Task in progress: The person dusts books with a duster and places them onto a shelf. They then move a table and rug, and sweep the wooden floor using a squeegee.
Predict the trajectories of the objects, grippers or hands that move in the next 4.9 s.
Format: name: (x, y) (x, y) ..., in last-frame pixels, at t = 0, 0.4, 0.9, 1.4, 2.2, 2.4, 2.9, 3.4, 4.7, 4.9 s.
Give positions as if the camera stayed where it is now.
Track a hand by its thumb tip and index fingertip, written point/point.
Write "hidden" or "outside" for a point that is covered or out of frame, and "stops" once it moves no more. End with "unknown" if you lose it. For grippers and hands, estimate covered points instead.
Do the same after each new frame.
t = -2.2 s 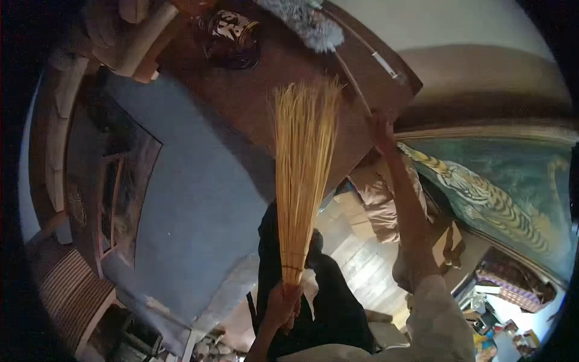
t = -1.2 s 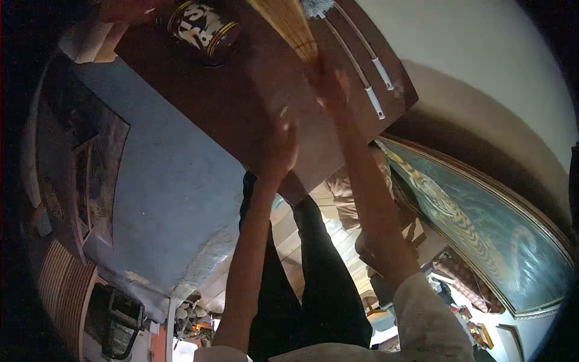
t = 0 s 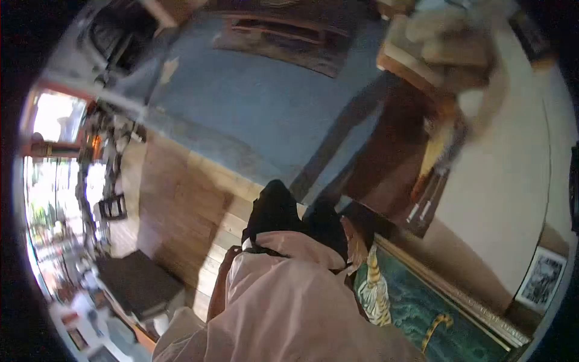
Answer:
long-handled broom with white head: hidden hidden (120, 121) (120, 121) (120, 121) (120, 117) (119, 127) (112, 143) (95, 171) (91, 188)
dark brown plastic stool: (112, 208) (112, 208) (112, 208) (112, 208) (112, 208) (112, 208) (112, 208) (112, 208) (97, 234) (100, 238)
left hand: (234, 258)/(232, 256) (223, 273)/(221, 271) (172, 251)/(174, 249) (163, 233)/(167, 235) (96, 181)/(98, 180) (107, 182)/(110, 184) (116, 174)/(119, 175) (95, 207)/(95, 209) (77, 222)/(77, 230) (80, 229)/(79, 236)
right hand: (338, 273)/(339, 273) (296, 234)/(301, 232) (210, 195)/(216, 193) (168, 148)/(171, 147) (97, 118)/(98, 116) (96, 109)/(96, 107) (94, 127)/(95, 125) (92, 152)/(93, 150) (73, 174)/(73, 171) (69, 192)/(70, 189)

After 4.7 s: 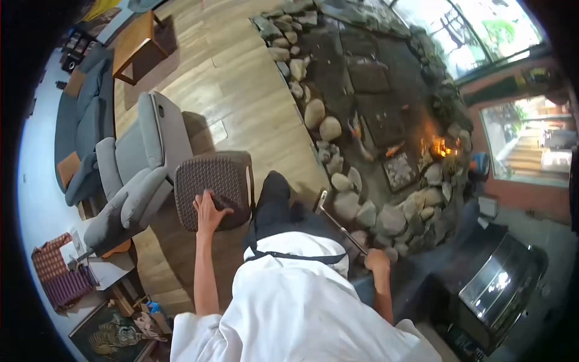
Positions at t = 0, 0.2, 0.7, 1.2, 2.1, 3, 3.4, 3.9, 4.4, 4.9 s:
long-handled broom with white head: (344, 230) (340, 181) (315, 101) (275, 47) outside outside outside outside outside outside
dark brown plastic stool: (213, 190) (205, 184) (195, 150) (181, 119) (163, 28) outside outside outside outside outside
left hand: (229, 210)/(212, 193) (215, 198)/(199, 182) (181, 143)/(181, 139) (184, 93)/(177, 96) (166, 8)/(159, 13) outside outside outside stops
right hand: (363, 256)/(370, 258) (362, 192)/(370, 193) (323, 84)/(328, 91) (274, 13)/(275, 18) outside outside outside outside outside outside

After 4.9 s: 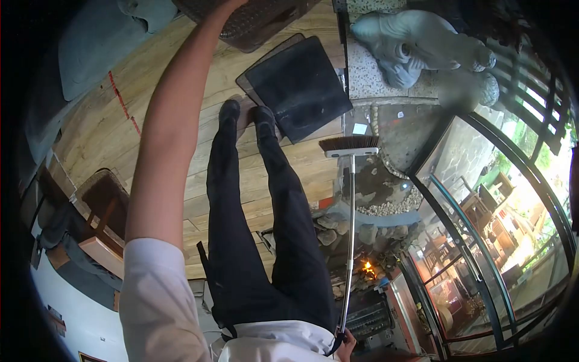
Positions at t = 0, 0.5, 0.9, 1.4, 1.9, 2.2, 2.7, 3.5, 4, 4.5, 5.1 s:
long-handled broom with white head: (350, 262) (348, 252) (314, 211) (117, 204) (100, 258) (120, 283) (161, 305) (206, 317) (231, 331) (245, 333) (248, 344)
dark brown plastic stool: (249, 16) outside outside outside hidden hidden hidden hidden hidden hidden hidden
left hand: outside (195, 205)/(186, 196) (223, 276)/(221, 273) (239, 291)/(243, 285) (200, 303)/(202, 297) (206, 289)/(210, 283) (223, 293)/(226, 287) (243, 317)/(243, 314) (259, 320)/(259, 317) (279, 331)/(279, 329) (273, 330)/(274, 328)
right hand: (338, 334)/(342, 329) (358, 320)/(361, 321) (388, 270)/(397, 265) (184, 234)/(222, 215) (82, 263)/(73, 245) (90, 281)/(80, 268) (141, 308)/(132, 301) (191, 321)/(185, 318) (224, 333)/(222, 331) (240, 335)/(241, 335) (247, 344)/(248, 345)

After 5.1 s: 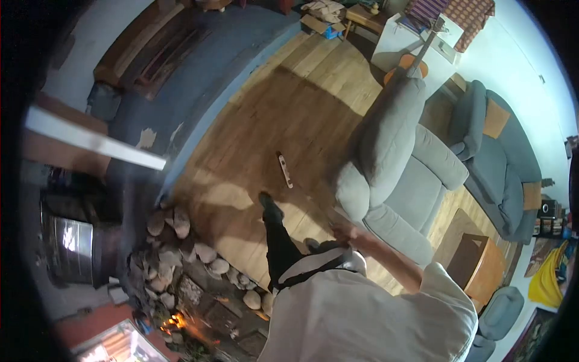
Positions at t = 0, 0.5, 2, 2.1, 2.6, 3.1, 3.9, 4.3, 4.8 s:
long-handled broom with white head: (312, 201) (285, 93) (335, 47) (329, 44) (312, 29) (348, 61) (355, 66) (358, 61) (360, 59)
left hand: (262, 280)/(259, 280) (206, 154)/(204, 157) (283, 51)/(282, 54) (281, 54)/(280, 58) (285, 51)/(283, 55) (294, 62)/(292, 66) (289, 72)/(288, 74) (272, 75)/(272, 77) (272, 57)/(271, 60)
right hand: (334, 225)/(335, 231) (299, 122)/(297, 125) (333, 49)/(338, 49) (330, 41)/(334, 45) (315, 41)/(317, 39) (362, 60)/(363, 64) (355, 72)/(357, 77) (353, 73)/(356, 73) (349, 64)/(350, 69)

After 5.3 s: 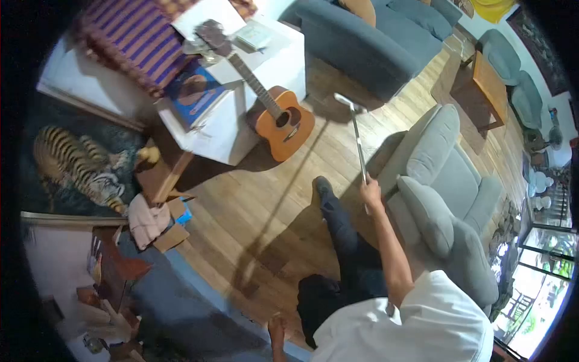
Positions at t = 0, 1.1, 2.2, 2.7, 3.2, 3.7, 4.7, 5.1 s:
long-handled broom with white head: (358, 142) (350, 172) (345, 272) (266, 220) (351, 296) (268, 291) (268, 337) (367, 326)
left hand: (282, 316)/(281, 312) (255, 288)/(257, 288) (280, 333)/(281, 332) (310, 347)/(311, 345) (333, 358)/(335, 356) outside outside (408, 351)/(406, 350)
right hand: (364, 180)/(365, 175) (356, 212)/(360, 203) (379, 307)/(379, 299) (296, 240)/(294, 235) (389, 316)/(386, 309) (298, 297)/(297, 294) (292, 339)/(293, 335) (400, 324)/(400, 319)

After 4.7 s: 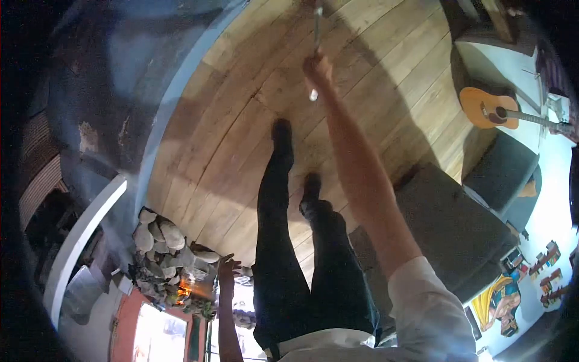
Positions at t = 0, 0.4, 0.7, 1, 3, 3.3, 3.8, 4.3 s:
long-handled broom with white head: (318, 13) (341, 201) (395, 171) (388, 159) (199, 212) (249, 261) (186, 266) (280, 284)
left hand: (231, 259)/(232, 254) (266, 278)/(265, 271) (273, 287)/(273, 284) (270, 297)/(269, 293) (271, 319)/(272, 317) (268, 320)/(269, 317) (271, 320)/(273, 317) (287, 321)/(287, 317)
right hand: (307, 59)/(310, 63) (368, 252)/(369, 246) (391, 234)/(389, 227) (369, 193)/(366, 189) (228, 231)/(227, 223) (284, 292)/(285, 284) (217, 278)/(215, 272) (312, 301)/(309, 297)

